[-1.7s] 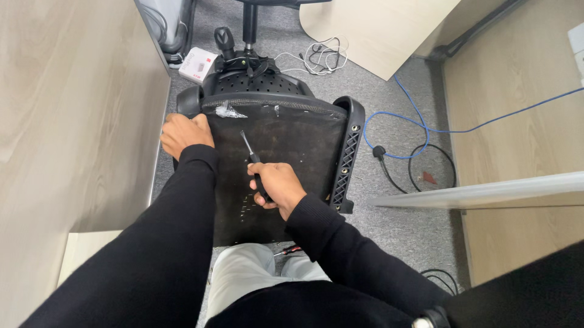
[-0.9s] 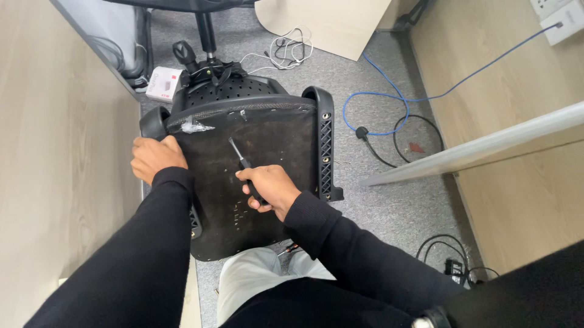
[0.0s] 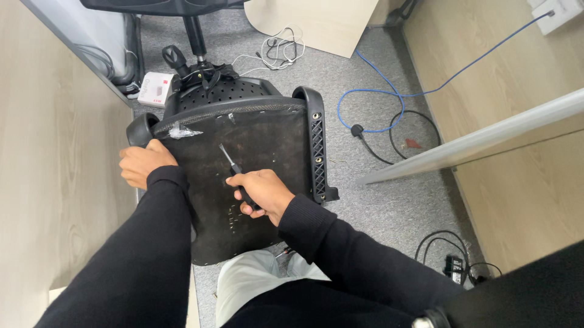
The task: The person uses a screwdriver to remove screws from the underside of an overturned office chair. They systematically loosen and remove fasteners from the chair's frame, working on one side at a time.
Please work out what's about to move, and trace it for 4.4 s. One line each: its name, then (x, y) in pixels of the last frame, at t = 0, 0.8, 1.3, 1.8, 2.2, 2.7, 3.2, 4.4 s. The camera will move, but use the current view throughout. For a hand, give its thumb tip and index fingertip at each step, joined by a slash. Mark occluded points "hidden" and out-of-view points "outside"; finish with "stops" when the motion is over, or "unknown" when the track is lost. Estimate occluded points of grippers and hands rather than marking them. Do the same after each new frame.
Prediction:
black-handled screwdriver: (238, 175) (248, 172) (244, 175) (242, 182) (207, 187) (230, 173) (273, 161) (247, 146)
black office chair seat with armrests: (237, 177) (237, 177) (237, 177) (245, 177) (244, 174) (253, 173) (274, 171) (265, 169)
brass bolt: hidden hidden (143, 154) (140, 159) (140, 159) (140, 159) (140, 159) (193, 138)
left hand: (148, 147)/(140, 157) (145, 159)/(134, 161) (148, 151)/(140, 162) (138, 122)/(157, 125) (150, 118)/(151, 138) (182, 109)/(179, 136) (216, 103)/(217, 134) (205, 101)/(198, 123)
right hand: (231, 182)/(236, 188) (240, 177)/(247, 184) (238, 180)/(244, 187) (245, 183)/(246, 191) (218, 187)/(214, 201) (240, 180)/(235, 184) (282, 172)/(281, 168) (250, 151)/(244, 145)

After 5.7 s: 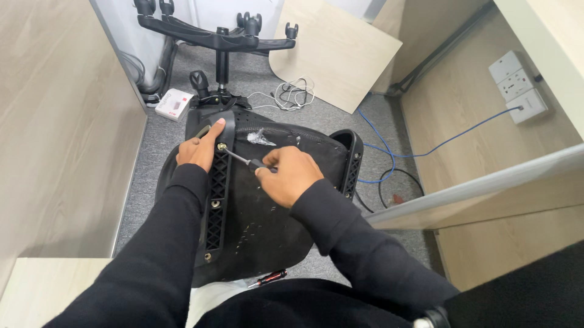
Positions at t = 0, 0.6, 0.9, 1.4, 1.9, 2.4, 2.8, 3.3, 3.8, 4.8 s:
black-handled screwdriver: (257, 167) (254, 175) (252, 175) (251, 187) (292, 171) (286, 179) (284, 180) (281, 179) (280, 178) (277, 167)
black office chair seat with armrests: (265, 194) (261, 197) (260, 196) (267, 199) (287, 195) (288, 195) (285, 193) (282, 193) (281, 193) (278, 191)
brass bolt: (222, 147) (218, 147) (218, 146) (218, 149) (247, 141) (249, 141) (246, 140) (243, 141) stops
left hand: (223, 122)/(205, 142) (219, 123)/(207, 146) (219, 121)/(206, 145) (227, 129)/(213, 145) (251, 117)/(240, 142) (246, 117)/(238, 134) (242, 117)/(235, 138) (241, 118)/(236, 140) (241, 120)/(233, 141) (239, 116)/(231, 140)
right hand: (258, 169)/(265, 164) (260, 177)/(261, 194) (258, 177)/(261, 194) (261, 195)/(246, 188) (305, 172)/(293, 176) (306, 181)/(289, 178) (300, 182)/(282, 179) (296, 183)/(277, 181) (296, 181)/(279, 179) (288, 165)/(278, 172)

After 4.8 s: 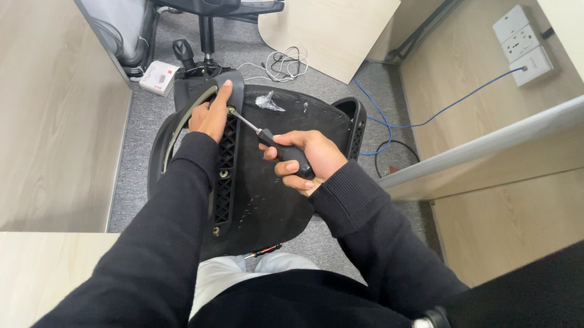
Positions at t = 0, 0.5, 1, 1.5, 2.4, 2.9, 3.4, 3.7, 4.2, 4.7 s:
black-handled screwdriver: (268, 139) (225, 141) (155, 154) (166, 157) (168, 166) (168, 163) (174, 162) (174, 151) (165, 153) (172, 157)
black office chair seat with armrests: (269, 165) (250, 167) (233, 164) (229, 160) (235, 161) stops
brass bolt: (230, 109) (195, 116) (156, 125) (168, 126) (171, 130) (170, 125) (168, 120) hidden hidden hidden
left hand: (228, 83)/(220, 110) (190, 84)/(184, 100) (150, 99)/(175, 112) (172, 133)/(172, 149) (168, 138)/(175, 147) (171, 126)/(169, 129) (171, 131)/(176, 142) (170, 123)/(168, 128) (176, 122)/(182, 139) (178, 123)/(172, 119)
right hand: (280, 137)/(270, 145) (228, 141)/(231, 152) (149, 161)/(147, 169) (152, 166)/(153, 166) (153, 180)/(162, 187) (162, 149)/(154, 164) (163, 176)/(176, 171) (156, 159)/(162, 170) (163, 150)/(156, 163) (161, 139)/(156, 156)

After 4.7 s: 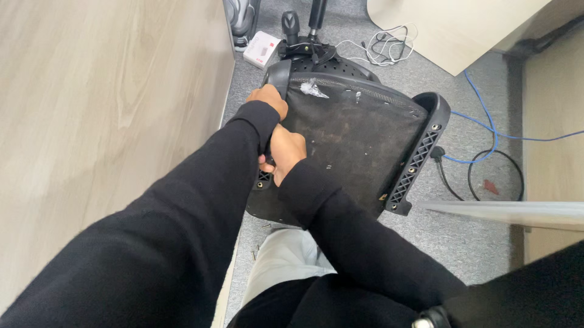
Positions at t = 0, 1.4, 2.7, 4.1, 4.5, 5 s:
black-handled screwdriver: (271, 137) (268, 144) (264, 140) (273, 125) (269, 121) (276, 120)
right hand: (269, 122)/(262, 136) (271, 129)/(260, 134) (269, 127)/(257, 131) (282, 116)/(274, 123) (276, 112)/(270, 121) (268, 128)/(276, 148)

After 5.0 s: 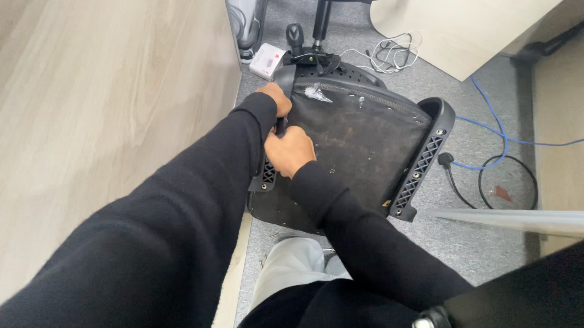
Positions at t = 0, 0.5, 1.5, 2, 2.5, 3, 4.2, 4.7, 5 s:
black-handled screwdriver: (281, 127) (266, 125) (267, 125) (259, 120) (248, 123) (257, 114) (265, 125) (254, 123) (257, 122)
left hand: (282, 103)/(275, 101) (283, 109)/(274, 106) (278, 153)/(259, 137) (265, 130)/(260, 122) (260, 119)/(252, 123) (264, 106)/(252, 118) (273, 123)/(269, 126) (254, 138)/(243, 123) (256, 137)/(244, 124)
right hand: (272, 134)/(281, 154) (271, 114)/(266, 122) (269, 125)/(262, 140) (278, 139)/(276, 148) (269, 137)/(269, 144) (275, 120)/(259, 134) (297, 120)/(277, 128) (298, 124)/(283, 132) (300, 127)/(284, 135)

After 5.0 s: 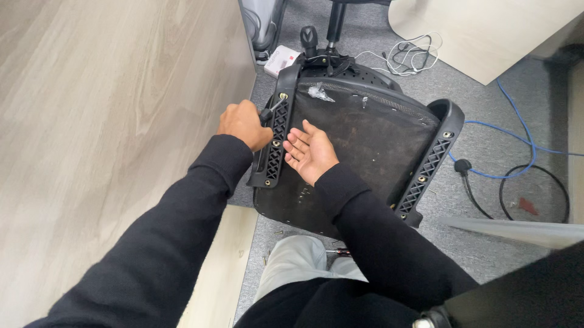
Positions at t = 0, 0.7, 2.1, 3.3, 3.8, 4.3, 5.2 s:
left hand: (263, 130)/(252, 118) (266, 131)/(253, 122) (280, 120)/(270, 119) (275, 125)/(264, 124) (276, 121)/(268, 121) (275, 120)/(264, 118) (273, 118)/(262, 113)
right hand: (305, 122)/(291, 130) (303, 120)/(289, 128) (282, 111)/(267, 112) (281, 110)/(262, 112) (280, 109)/(264, 110) stops

